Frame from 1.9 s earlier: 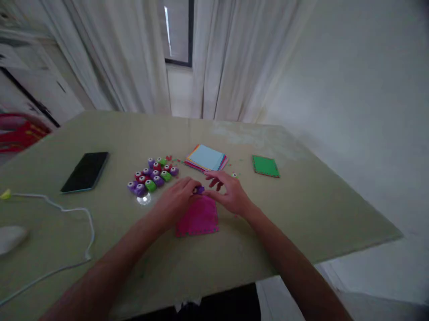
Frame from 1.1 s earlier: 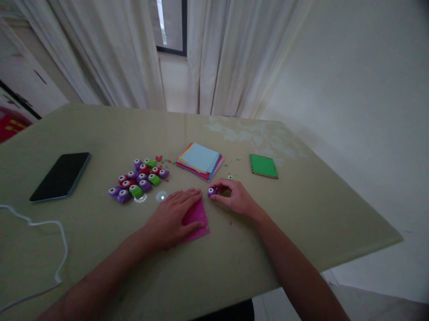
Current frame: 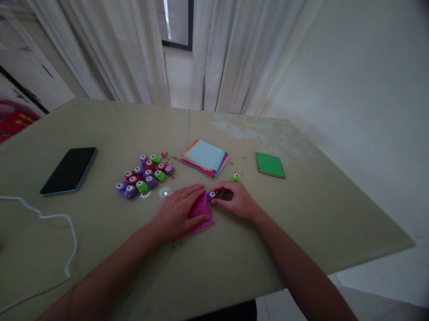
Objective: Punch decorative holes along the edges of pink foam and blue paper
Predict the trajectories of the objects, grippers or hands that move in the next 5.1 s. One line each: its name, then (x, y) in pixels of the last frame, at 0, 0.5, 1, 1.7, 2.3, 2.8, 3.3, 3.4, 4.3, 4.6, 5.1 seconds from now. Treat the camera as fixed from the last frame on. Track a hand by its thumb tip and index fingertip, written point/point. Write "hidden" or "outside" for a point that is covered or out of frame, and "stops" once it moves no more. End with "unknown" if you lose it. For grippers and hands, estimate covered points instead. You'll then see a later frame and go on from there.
purple craft punch: (170, 169) (170, 169) (170, 169) (170, 171) (202, 191) (210, 192) (212, 192) (213, 192) (212, 193) (211, 191) (219, 184)
left hand: (209, 216)/(206, 190) (208, 217)/(208, 190) (204, 217)/(206, 191) (172, 176)/(174, 165) (200, 194)/(205, 185) (207, 196)/(211, 189) (206, 196)/(214, 191) (206, 197)/(214, 192) (207, 197)/(213, 194) (208, 195)/(215, 185) (204, 210)/(202, 189)
right hand: (210, 202)/(210, 194) (209, 199)/(206, 192) (209, 200)/(206, 194) (209, 198)/(208, 192) (205, 198)/(204, 182) (211, 197)/(206, 188) (211, 196)/(206, 190) (211, 196)/(206, 191) (210, 196)/(206, 192) (213, 194)/(208, 187) (218, 189)/(217, 184)

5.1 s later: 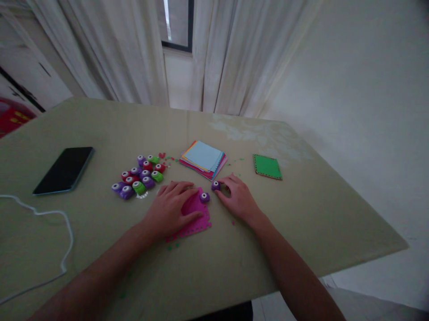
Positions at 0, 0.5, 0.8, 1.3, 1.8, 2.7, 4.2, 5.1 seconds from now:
purple craft punch: (204, 197) (210, 199) (217, 198) (229, 189) (231, 182) hidden hidden hidden
purple craft punch: (216, 185) (215, 186) (215, 186) (215, 186) (215, 186) (206, 180) stops
green craft punch: (158, 177) (158, 177) (158, 177) (158, 177) (158, 177) (167, 180) (213, 196) (208, 191)
left hand: (201, 211)/(199, 190) (201, 212)/(200, 190) (201, 215)/(200, 191) (203, 219)/(204, 197) (203, 215)/(203, 195) (166, 181)/(173, 180) (198, 215)/(201, 188) (198, 213)/(200, 187)
right hand: (215, 190)/(215, 185) (209, 203)/(206, 196) (216, 202)/(213, 197) (225, 192)/(228, 187) (228, 184)/(228, 179) (204, 182)/(208, 179) (212, 198)/(210, 193) (208, 195)/(209, 192)

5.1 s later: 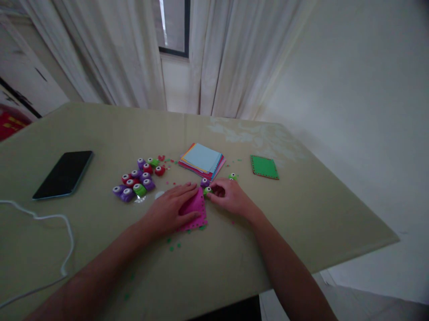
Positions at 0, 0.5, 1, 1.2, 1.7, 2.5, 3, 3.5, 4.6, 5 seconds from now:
purple craft punch: (204, 183) (204, 183) (204, 183) (204, 183) (204, 183) (207, 184) (204, 190) (202, 190) (215, 182) (214, 180)
left hand: (198, 213)/(199, 188) (198, 213)/(198, 188) (198, 214)/(199, 188) (197, 215)/(200, 189) (198, 215)/(200, 188) (199, 201)/(199, 184) (200, 190)/(205, 189) (201, 191)/(205, 192) (200, 209)/(198, 189) (199, 208)/(196, 188)
right hand: (208, 195)/(208, 193) (208, 195)/(208, 192) (207, 197)/(204, 192) (204, 199)/(203, 194) (202, 197)/(201, 192) (207, 189)/(204, 180) (205, 196)/(205, 185) (203, 195)/(207, 192) (215, 186)/(216, 184) (203, 198)/(204, 191)

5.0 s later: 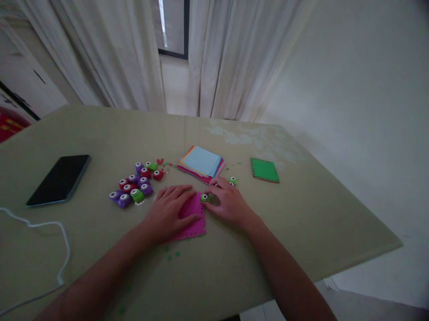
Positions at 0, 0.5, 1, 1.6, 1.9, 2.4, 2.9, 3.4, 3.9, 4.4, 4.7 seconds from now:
green craft punch: (205, 198) (208, 192) (207, 194) (202, 193) (205, 192) (211, 192) (220, 192) (229, 192) stops
red craft punch: (158, 175) (158, 175) (158, 175) (158, 175) (158, 175) (158, 175) (158, 175) (164, 176) (209, 190) (204, 192) (201, 193)
left hand: (198, 214)/(195, 193) (187, 207)/(195, 196) (193, 214)/(190, 190) (194, 215)/(192, 191) (195, 215)/(192, 191) (199, 213)/(197, 192) (199, 211)/(198, 193) (200, 217)/(197, 196) stops
right hand: (202, 203)/(204, 196) (207, 196)/(206, 189) (205, 198)/(207, 191) (200, 198)/(205, 192) (203, 196)/(207, 191) (208, 194)/(208, 189) (211, 185)/(211, 183) (163, 178)/(160, 175) (206, 195)/(208, 191) (202, 197)/(202, 193) (201, 197)/(198, 194)

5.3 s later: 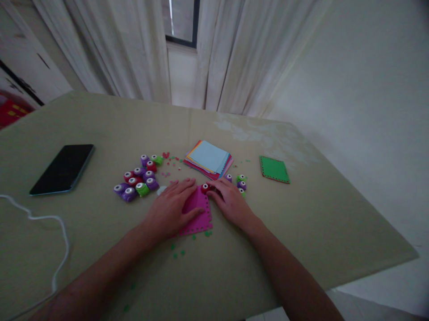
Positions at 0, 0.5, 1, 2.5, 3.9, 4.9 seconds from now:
pink square sheet: (190, 211) (190, 212) (190, 212) (190, 213) (165, 223) (168, 224)
green craft punch: (241, 192) (241, 192) (241, 192) (213, 183) (208, 188) (220, 185)
red craft punch: (205, 188) (205, 188) (205, 189) (208, 191) hidden (189, 200)
left hand: (202, 207)/(199, 186) (202, 207)/(198, 186) (202, 207)/(199, 186) (202, 188)/(204, 175) (205, 191)/(211, 184) (181, 217)/(179, 197)
right hand: (207, 191)/(204, 185) (207, 191)/(203, 186) (208, 191)/(203, 187) (212, 186)/(210, 178) (210, 192)/(205, 185) (190, 206)/(189, 199)

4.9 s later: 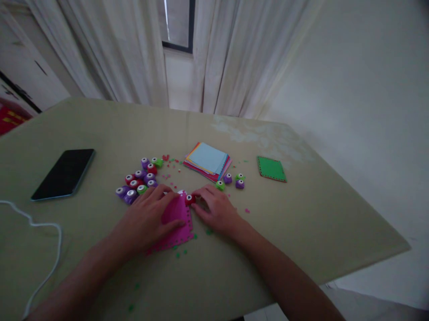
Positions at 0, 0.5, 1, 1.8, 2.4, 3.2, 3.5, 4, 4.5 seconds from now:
pink square sheet: (170, 224) (176, 223) (177, 222) (182, 224) (182, 223) (182, 223) (182, 223) (146, 234) (140, 229)
green craft punch: (220, 185) (220, 185) (220, 185) (220, 185) (220, 184) (199, 196) (199, 195) (197, 203) (209, 190)
red craft punch: (190, 200) (191, 197) (194, 197) (199, 199) (200, 203) (200, 203) (200, 203) (188, 214) (182, 219)
left hand: (182, 217)/(180, 198) (187, 219)/(188, 195) (188, 219)/(191, 196) (193, 222)/(196, 198) (190, 203)/(192, 191) (196, 198)/(200, 191) (196, 198)/(200, 192) (196, 198)/(201, 194) (187, 186)/(193, 182)
right hand: (191, 206)/(190, 199) (194, 202)/(193, 196) (198, 203)/(196, 197) (201, 205)/(201, 200) (217, 189)/(217, 183) (201, 200)/(194, 191) (201, 199)/(194, 192) (202, 203)/(195, 199) (208, 195)/(208, 189)

